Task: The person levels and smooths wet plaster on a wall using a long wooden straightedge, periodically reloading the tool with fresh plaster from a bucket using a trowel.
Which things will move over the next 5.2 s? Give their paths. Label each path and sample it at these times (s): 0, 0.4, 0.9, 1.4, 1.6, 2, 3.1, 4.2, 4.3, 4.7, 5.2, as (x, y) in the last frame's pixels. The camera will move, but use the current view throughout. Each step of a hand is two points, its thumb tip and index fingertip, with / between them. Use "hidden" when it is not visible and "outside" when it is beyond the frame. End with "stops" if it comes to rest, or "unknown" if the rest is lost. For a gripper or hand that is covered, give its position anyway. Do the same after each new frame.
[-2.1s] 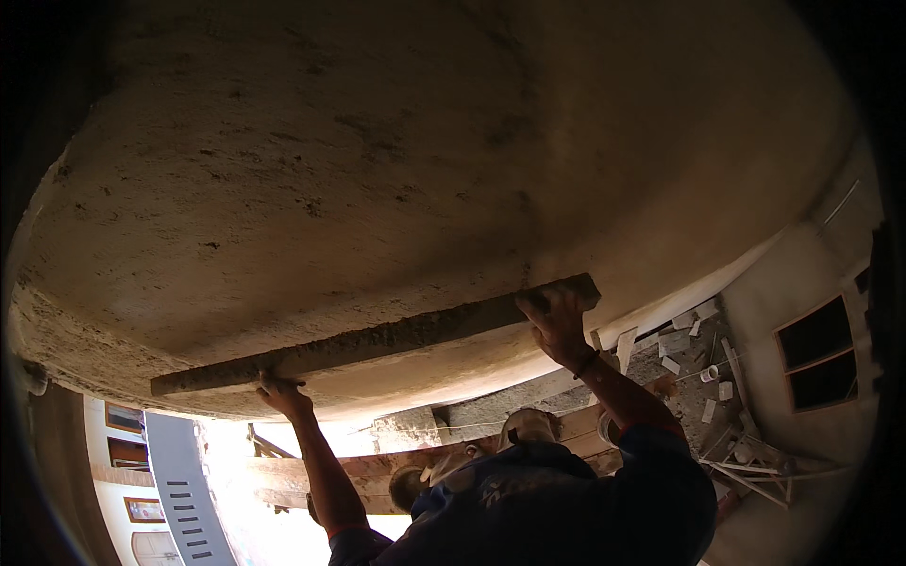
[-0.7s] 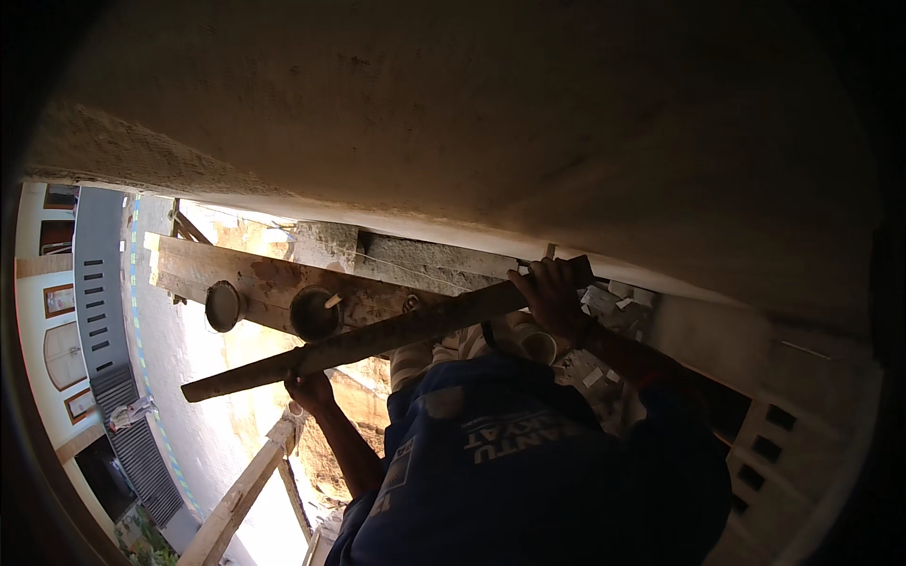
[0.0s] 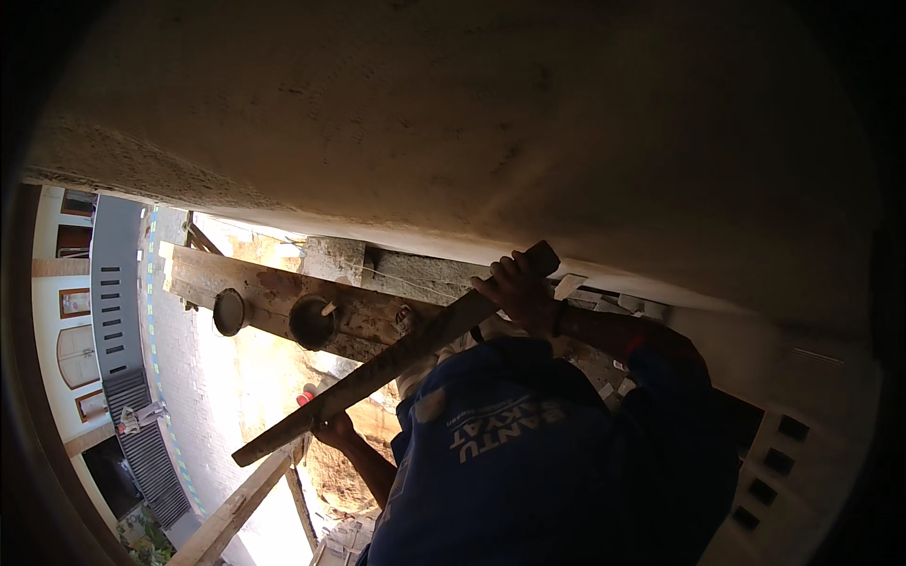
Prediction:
long wooden straightedge: (401, 357) (389, 370) (407, 376) (411, 380) (413, 379) (378, 388) (351, 446) (338, 427) (337, 426) (359, 426) (328, 486)
trowel with wooden handle: (327, 310) (327, 310) (327, 310) (327, 310) (327, 310) (327, 310) (327, 310) (275, 354) (276, 387) (308, 426) (325, 426)
left hand: (310, 413)/(306, 401) (313, 428)/(302, 417) (348, 424)/(345, 406) (387, 407)/(383, 396) (391, 406)/(387, 394) (375, 416)/(373, 408) (343, 454)/(345, 431) (334, 441)/(330, 424) (334, 439)/(328, 423) (356, 446)/(351, 427) (325, 500)/(326, 472)
right hand: (494, 305)/(479, 279) (481, 317)/(467, 280) (524, 300)/(495, 284) (544, 301)/(501, 274) (523, 315)/(481, 288) (406, 379)/(390, 344) (343, 304)/(339, 301) (291, 339)/(286, 332) (284, 368)/(277, 368) (306, 389)/(300, 405) (327, 401)/(327, 403)

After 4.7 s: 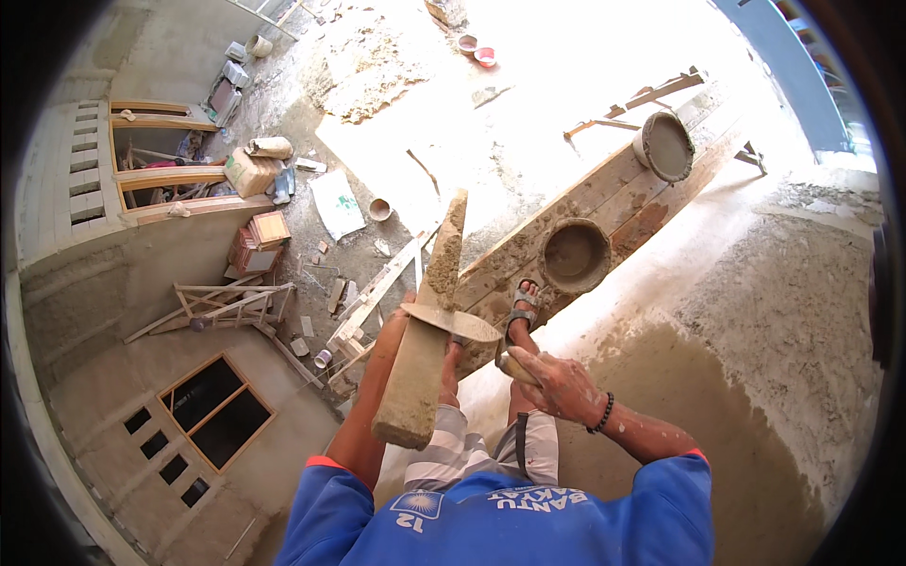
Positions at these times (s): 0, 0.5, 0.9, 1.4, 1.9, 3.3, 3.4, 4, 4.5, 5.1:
long wooden straightedge: (428, 323) (357, 379) (347, 397) (355, 427) (391, 340) (218, 218) (173, 267) (58, 362) hidden (22, 285)
trowel with wooden handle: (478, 333) (455, 213) (454, 256) (479, 194) (411, 244) (357, 328) (400, 292) (403, 138) (262, 11) (272, 208)
left hand: (401, 289)/(431, 296) (333, 364)/(386, 360) (315, 404)/(375, 393) (296, 517)/(360, 502) (374, 304)/(424, 307) (252, 218)/(208, 212) (192, 262)/(149, 273) unknown
right hand: (525, 388)/(515, 349) (486, 251)/(484, 238) (481, 295)/(475, 265) (482, 223)/(488, 219) (442, 381)/(414, 330) (429, 450)/(423, 378) (435, 401)/(433, 338) (399, 259)/(402, 201) (328, 264)/(330, 167) (434, 428)/(409, 311)

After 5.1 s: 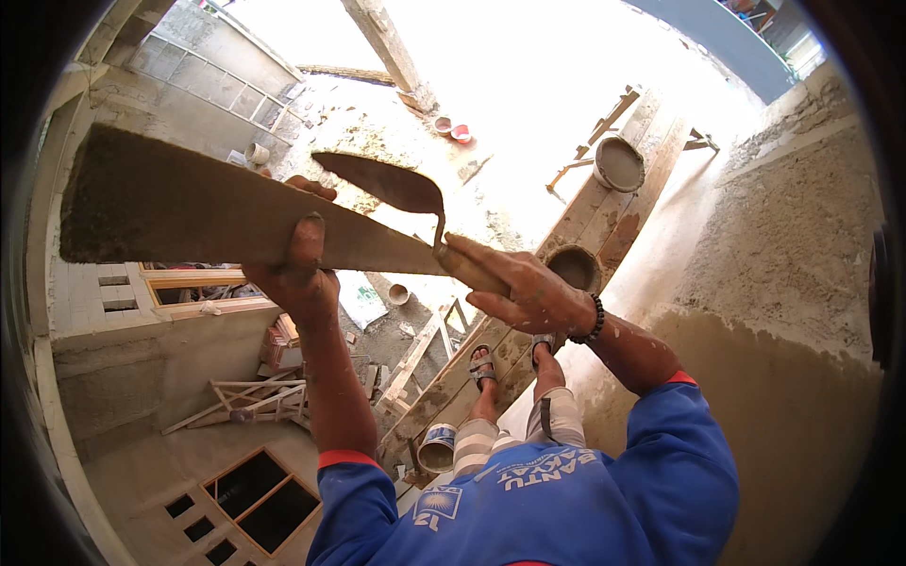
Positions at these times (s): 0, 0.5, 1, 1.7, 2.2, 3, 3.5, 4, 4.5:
long wooden straightedge: (269, 219) (268, 244) (634, 83) (834, 283) (825, 299) (787, 324) (784, 400) stops
trowel with wooden handle: (418, 195) (541, 284) (581, 457) (566, 476) (535, 471) (508, 470) (476, 490) (441, 461) (451, 435)
left hand: (310, 224)/(264, 174) (222, 246)/(194, 185) (757, 109)/(740, 54) (776, 243)/(781, 227) (781, 276)/(785, 266) (795, 293)/(808, 245) (627, 451)/(655, 447) outside outside
right hand: (475, 297)/(454, 233) (539, 323)/(546, 298) (564, 476)/(569, 468) (553, 482)/(546, 479) (507, 471)/(518, 470) (489, 457)/(493, 464) (461, 479)/(462, 481) (437, 446)/(435, 446) (453, 422)/(452, 423)

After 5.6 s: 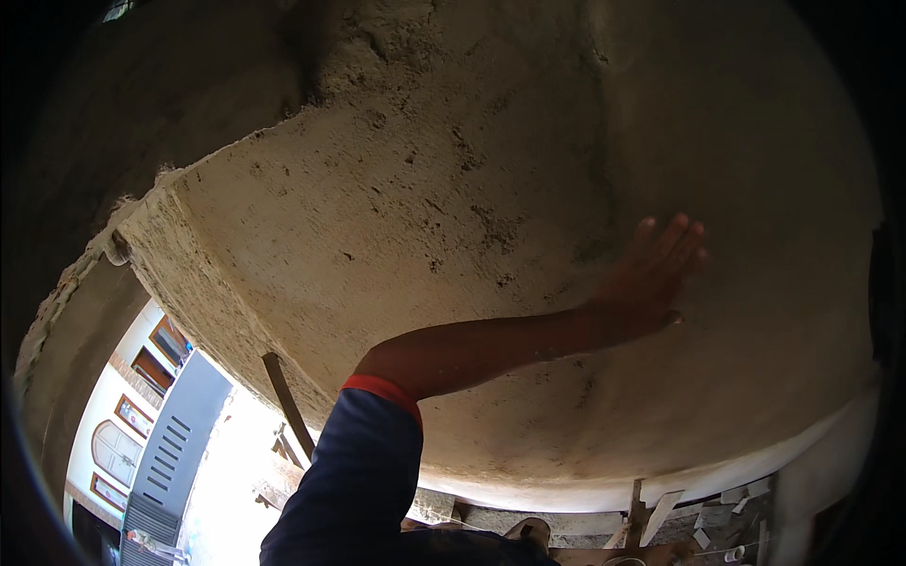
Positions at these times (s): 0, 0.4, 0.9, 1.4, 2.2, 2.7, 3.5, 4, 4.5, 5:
trowel with wooden handle: hidden hidden hidden hidden hidden hidden (595, 513) (561, 508) (542, 513) (613, 520)
left hand: (682, 323)/(701, 253) (581, 188)/(536, 103) (551, 223)/(514, 142) (454, 292)/(395, 255) (449, 414)/(423, 387) outside outside outside outside outside

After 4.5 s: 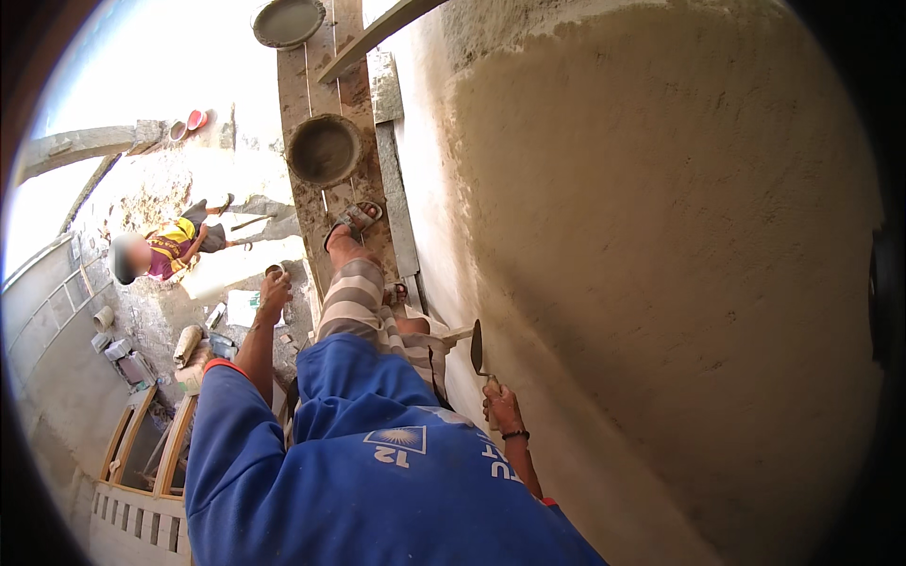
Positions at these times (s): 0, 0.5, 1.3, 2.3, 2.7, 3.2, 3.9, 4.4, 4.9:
trowel with wooden handle: (477, 354) (472, 400) (438, 359) (431, 334) (415, 386) (415, 402) (427, 368) (420, 375) (436, 367)
dark mortar bucket: (324, 150) (324, 150) (324, 150) (324, 150) (329, 151) (351, 192) (382, 256) (374, 253) (374, 253)
left hand: (289, 273)/(286, 274) (304, 333)/(298, 331) (307, 243)/(296, 245) (290, 149)/(269, 148) (286, 143)/(281, 147) (329, 170)/(318, 184) (364, 280)/(360, 276) (341, 288)/(347, 277) (353, 306)/(356, 296)
right hand: (485, 389)/(488, 394) (476, 422)/(475, 428) (442, 391)/(444, 395) (427, 358)/(429, 361) (412, 404)/(410, 409) (412, 421)/(409, 425) (410, 386)/(417, 375) (402, 375)/(406, 359) (424, 389)/(426, 382)

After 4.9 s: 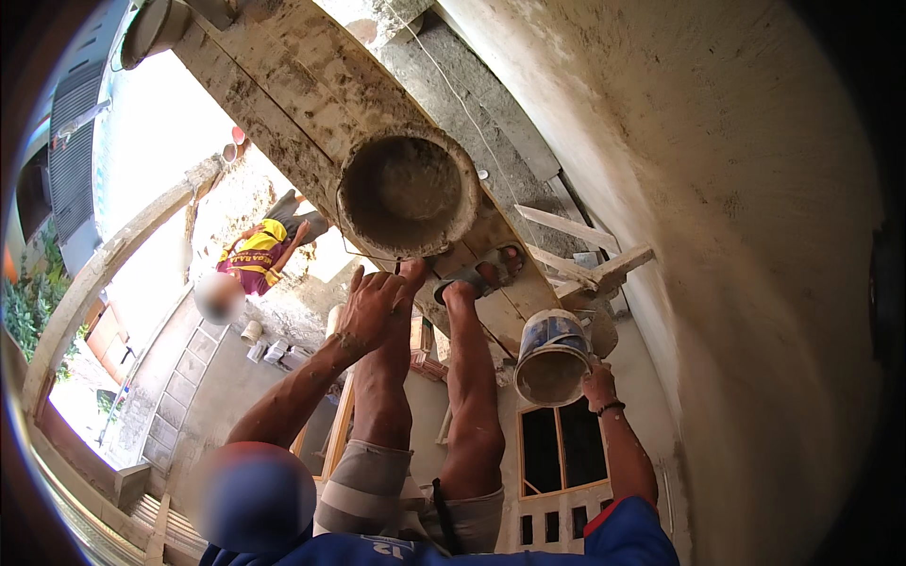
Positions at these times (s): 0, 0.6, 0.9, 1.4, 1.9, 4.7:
trowel with wooden handle: (603, 337) (613, 311) (622, 282) (595, 271) (602, 286) (579, 248)
white and blue water pail: (553, 358) (545, 278) (530, 255) (513, 244) (520, 254) (547, 358)
left hand: (402, 303)/(402, 283) (506, 307)/(475, 279) (487, 289)/(479, 272) (479, 285)/(481, 272) (476, 289)/(477, 276) (400, 245)/(399, 233)
right hand: (584, 379)/(588, 364) (570, 326)/(580, 309) (552, 308)/(586, 278) (514, 291)/(569, 248) (538, 298)/(567, 293) (583, 305)/(594, 282)

